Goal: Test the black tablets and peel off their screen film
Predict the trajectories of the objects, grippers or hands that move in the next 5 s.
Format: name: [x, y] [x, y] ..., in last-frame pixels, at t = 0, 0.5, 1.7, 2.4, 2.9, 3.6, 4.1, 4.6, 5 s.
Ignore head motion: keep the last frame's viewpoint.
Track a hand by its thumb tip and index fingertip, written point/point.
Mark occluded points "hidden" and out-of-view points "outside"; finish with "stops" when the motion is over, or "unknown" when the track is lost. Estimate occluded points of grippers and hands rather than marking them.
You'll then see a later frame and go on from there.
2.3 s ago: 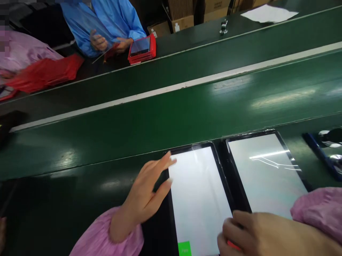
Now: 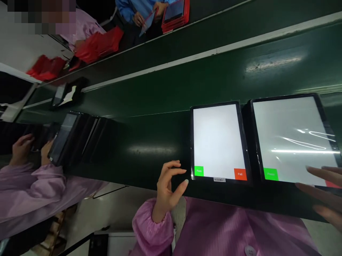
black tablet: [294, 141] [294, 141] [294, 141] [294, 141] [294, 141] [288, 148] [288, 151] [288, 155] [284, 153]
left hand: [186, 179]/[186, 172] [194, 188]/[200, 174] [194, 178]/[192, 159] [192, 173]/[199, 158] unknown
right hand: [307, 200]/[306, 197] [212, 174]/[211, 180] [314, 171]/[312, 171] [329, 167]/[325, 164] [316, 173]/[297, 157] [324, 78]/[283, 101] [324, 80]/[282, 104] [326, 79]/[282, 104] [319, 82]/[282, 103]

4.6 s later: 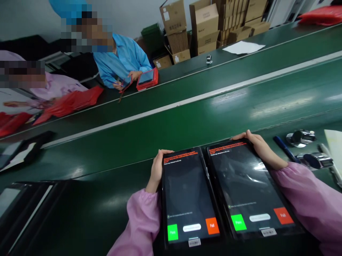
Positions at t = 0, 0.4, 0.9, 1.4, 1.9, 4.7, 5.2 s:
left hand: [161, 147]/[172, 153] [163, 147]/[171, 153] [161, 213]/[157, 199] [168, 227]/[158, 205] [172, 171]/[174, 160] unknown
right hand: [244, 129]/[232, 142] [241, 131]/[232, 141] [274, 192]/[264, 191] [258, 244]/[244, 235] [213, 159]/[214, 150] [242, 144]/[234, 131] [240, 147]/[233, 129]

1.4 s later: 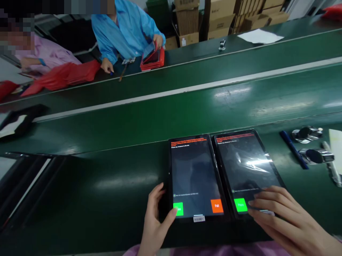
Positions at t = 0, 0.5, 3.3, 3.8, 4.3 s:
black tablet: [196, 178] [196, 178] hidden hidden [189, 163]
clear screen film: [196, 178] [196, 178] hidden hidden [189, 163]
left hand: [170, 205]/[160, 186] [179, 154]/[180, 145] unknown
right hand: [259, 222]/[246, 214] [220, 146]/[220, 139] [251, 135]/[242, 123] [247, 138]/[241, 120] [254, 140]/[246, 123]

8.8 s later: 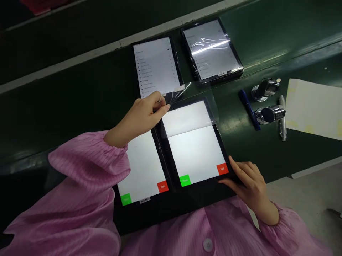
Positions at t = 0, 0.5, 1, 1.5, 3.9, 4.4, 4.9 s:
clear screen film: [188, 108] [189, 114] [186, 112] [185, 96] [204, 184] [193, 151] [193, 151]
clear screen film: [142, 167] [142, 167] [142, 167] [142, 167] [142, 167] [105, 129] [32, 141]
left hand: [169, 107]/[163, 111] [167, 107]/[161, 111] [165, 106]/[158, 111] [156, 93]/[150, 99] unknown
right hand: [222, 175]/[230, 155] [223, 175]/[231, 156] [223, 175]/[228, 155] [211, 172]/[215, 161] [244, 201]/[227, 193] [193, 142]/[188, 127] [179, 122]/[174, 112]

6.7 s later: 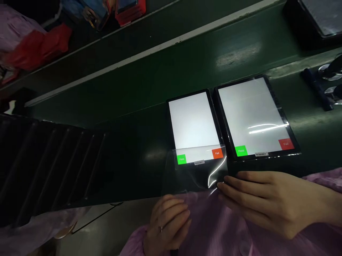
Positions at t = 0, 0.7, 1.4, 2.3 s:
clear screen film: [197, 171] [195, 130] stops
left hand: [184, 214]/[188, 213] [176, 116]/[177, 110] [172, 157]/[174, 145] [157, 82]/[170, 92]
right hand: [244, 209]/[221, 201] [212, 104]/[207, 99] [265, 142]/[253, 138] [259, 61]/[238, 84]

